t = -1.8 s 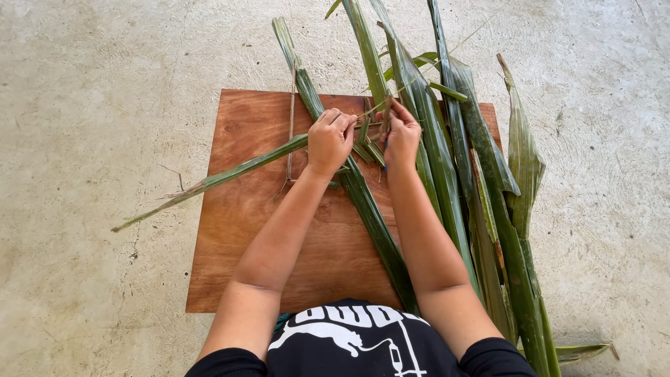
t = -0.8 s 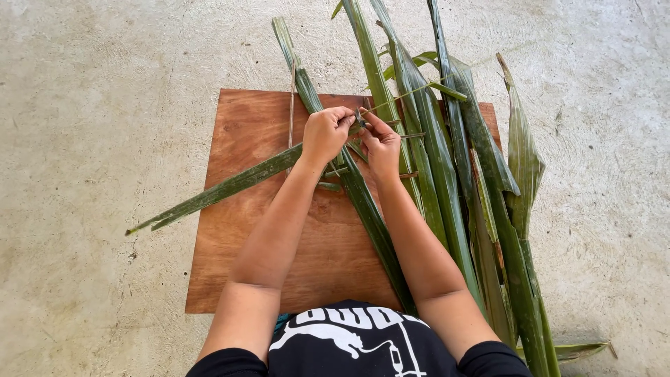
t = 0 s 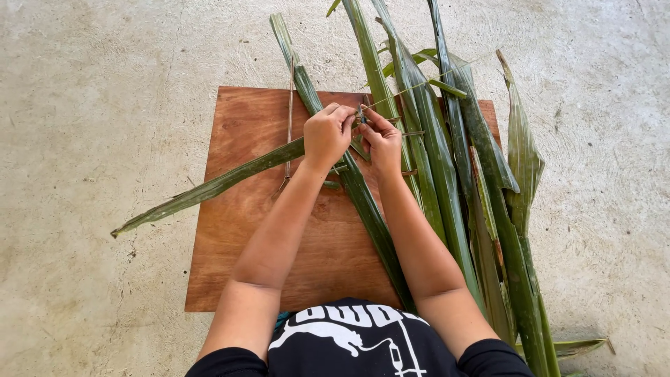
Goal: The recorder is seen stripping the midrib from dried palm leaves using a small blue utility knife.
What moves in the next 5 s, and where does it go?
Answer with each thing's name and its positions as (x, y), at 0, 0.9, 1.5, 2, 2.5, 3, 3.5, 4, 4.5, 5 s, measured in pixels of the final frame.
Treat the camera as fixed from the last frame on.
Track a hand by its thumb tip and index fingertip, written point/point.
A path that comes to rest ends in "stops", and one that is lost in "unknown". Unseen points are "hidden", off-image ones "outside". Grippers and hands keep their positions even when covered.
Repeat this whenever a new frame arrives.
small blue utility knife: (362, 118) (430, 133) (444, 127) (471, 127) (392, 128) (365, 114) (389, 132) (426, 116) (482, 102) (385, 141)
green palm leaf with thin midrib: (274, 158) (252, 141) (260, 138) (238, 135) (263, 135) (274, 140) (272, 146) (265, 157) (244, 154) (278, 142)
left hand: (352, 115)/(353, 112) (329, 116)/(333, 114) (344, 124)/(347, 119) (326, 103)/(329, 102) (346, 113)/(351, 108) (354, 113)/(354, 110) (355, 116)/(357, 110) (343, 124)/(350, 116) (322, 120)/(325, 119) (367, 108)/(370, 107)
right hand: (361, 125)/(363, 106) (450, 101)/(454, 92) (467, 96)/(474, 83) (504, 100)/(514, 86) (392, 107)/(393, 91) (365, 121)/(367, 104) (390, 106)/(394, 92) (437, 84)/(442, 70) (505, 68)/(515, 53) (390, 107)/(392, 90)

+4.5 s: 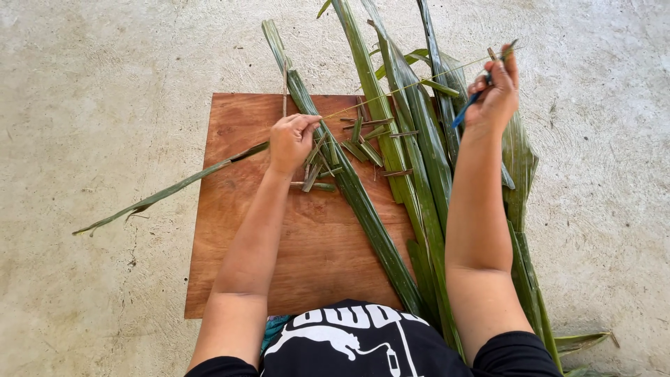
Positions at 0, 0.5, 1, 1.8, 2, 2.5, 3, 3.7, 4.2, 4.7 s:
small blue utility knife: (475, 96) (379, 139) (412, 126) (357, 134) (353, 119) (402, 116) (357, 148) (358, 143) (387, 116) (358, 142)
green palm leaf with thin midrib: (239, 157) (273, 144) (251, 140) (274, 147) (274, 147) (263, 152) (267, 146) (267, 148) (264, 158) (266, 148)
left hand: (316, 121)/(318, 120) (360, 107)/(363, 105) (320, 118)/(320, 112) (341, 118)/(343, 110) (340, 117)/(344, 112) (330, 116)/(330, 113) (337, 108)/(340, 106) (338, 110)/(336, 111) (337, 118)/(336, 120) (337, 121)/(337, 112)
right hand: (497, 62)/(505, 47) (383, 105)/(385, 88) (421, 88)/(418, 73) (353, 119)/(349, 115) (350, 122)/(348, 117) (404, 105)/(408, 96) (353, 125)/(351, 109) (351, 130)/(348, 109) (386, 106)/(389, 92) (353, 130)/(350, 118)

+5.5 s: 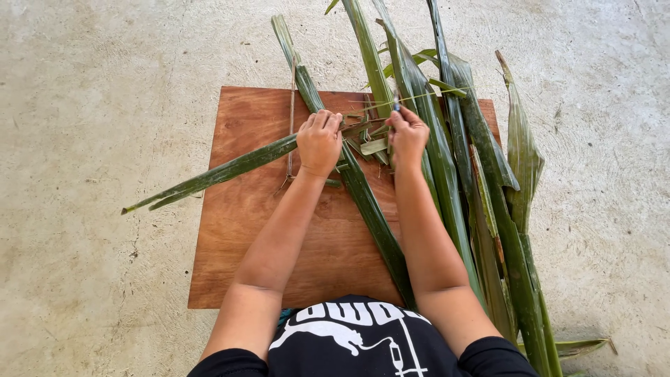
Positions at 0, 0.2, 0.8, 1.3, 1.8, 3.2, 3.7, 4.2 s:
small blue utility knife: (396, 111) (375, 116) (392, 134) (398, 131) (356, 124) (357, 123) (381, 112) (391, 133)
right hand: (394, 112)/(394, 106) (374, 122)/(374, 113) (394, 109)/(396, 96) (403, 107)/(400, 91) (358, 128)/(359, 123) (360, 129)/(361, 123) (382, 114)/(383, 110) (387, 116)/(390, 99)

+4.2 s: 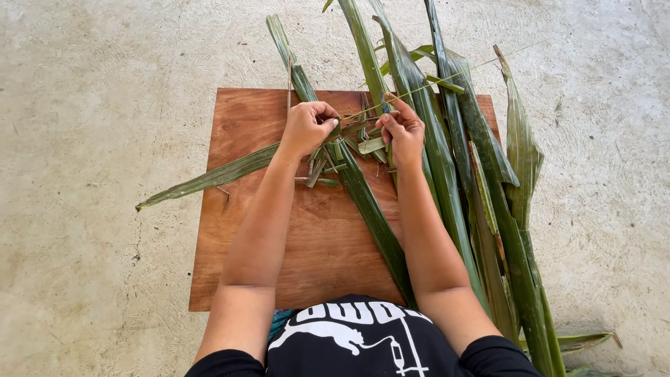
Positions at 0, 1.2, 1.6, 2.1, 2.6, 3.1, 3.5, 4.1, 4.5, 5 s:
small blue utility knife: (388, 131) (379, 137) (349, 129) (351, 125) (394, 114) (358, 150) (355, 151) (359, 142) stops
green palm leaf with thin midrib: (256, 160) (268, 157) (270, 159) (277, 165) (270, 163) (263, 161) (263, 162) (259, 173) (263, 168) (263, 169)
left hand: (335, 121)/(338, 119) (329, 116)/(332, 108) (328, 117)/(329, 117) (334, 128)/(339, 118) (332, 130)/(338, 119) (332, 110)/(334, 112) (333, 113)/(332, 113) (333, 108)/(339, 109) (346, 109)/(343, 108) (343, 110)/(342, 110)
right hand: (384, 114)/(387, 97) (376, 116)/(380, 106) (347, 128)/(349, 129) (353, 128)/(353, 122) (385, 112)/(404, 85) (354, 128)/(352, 125) (349, 129)/(348, 127) (359, 127)/(355, 112) (358, 125)/(356, 104) (353, 130)/(353, 105)

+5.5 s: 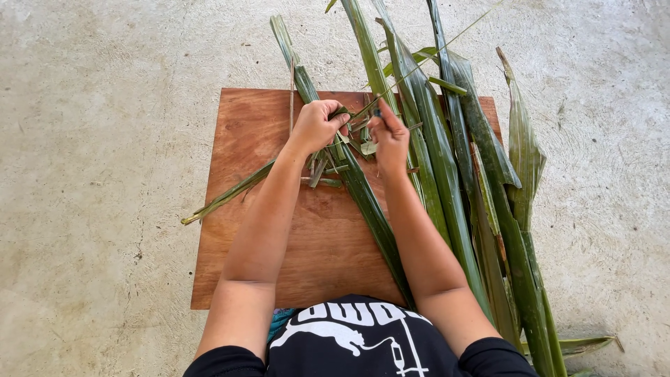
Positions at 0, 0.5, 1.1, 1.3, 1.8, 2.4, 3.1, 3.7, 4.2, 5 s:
small blue utility knife: (377, 126) (381, 143) (357, 125) (358, 123) (386, 114) (392, 136) (357, 122) (364, 116) (393, 119) (393, 141)
green palm leaf with thin midrib: (262, 173) (268, 154) (277, 156) (278, 156) (270, 155) (270, 161) (276, 160) (282, 163) (276, 157) (272, 158)
left hand: (347, 116)/(348, 123) (343, 112)/(344, 111) (346, 119)/(346, 116) (350, 120)/(347, 116) (343, 118)/(341, 115) (340, 113)/(342, 111) (344, 125)/(348, 108) (350, 133)/(352, 107) (351, 121)/(347, 111) (337, 120)/(340, 115)
right hand: (374, 120)/(380, 99) (378, 120)/(382, 99) (355, 132)/(359, 112) (358, 130)/(361, 112) (384, 115)/(387, 97) (394, 111)/(398, 92) (356, 129)/(358, 108) (363, 123)/(365, 109) (393, 108)/(397, 95) (397, 113)/(401, 101)

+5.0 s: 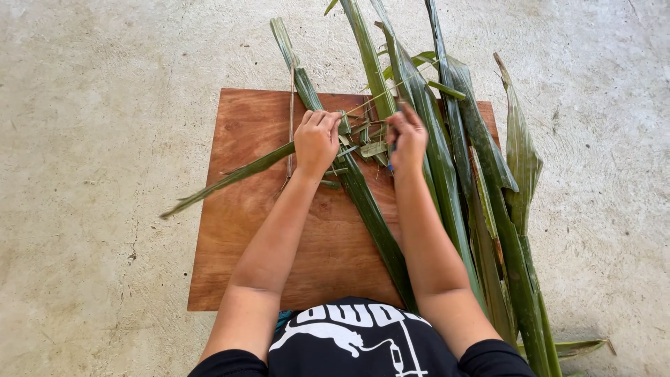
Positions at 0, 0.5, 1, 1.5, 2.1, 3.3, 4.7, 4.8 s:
small blue utility knife: (393, 141) (374, 151) (353, 139) (360, 150) (355, 143) (396, 128) (357, 140) (358, 140)
green palm leaf with thin midrib: (272, 158) (279, 149) (285, 156) (287, 155) (289, 154) (277, 152) stops
left hand: (337, 120)/(340, 115) (338, 132)/(340, 115) (341, 133)/(342, 125) (341, 132)/(343, 125) (343, 133)/(344, 125) (335, 131)/(338, 124) (339, 131)/(335, 131) (339, 131)/(336, 132)
right hand: (397, 114)/(400, 101) (373, 127)/(372, 115) (353, 138)/(353, 124) (356, 138)/(356, 138) (358, 138)/(352, 134) (394, 124)/(395, 117) (357, 146)/(357, 129) (357, 144)/(359, 130)

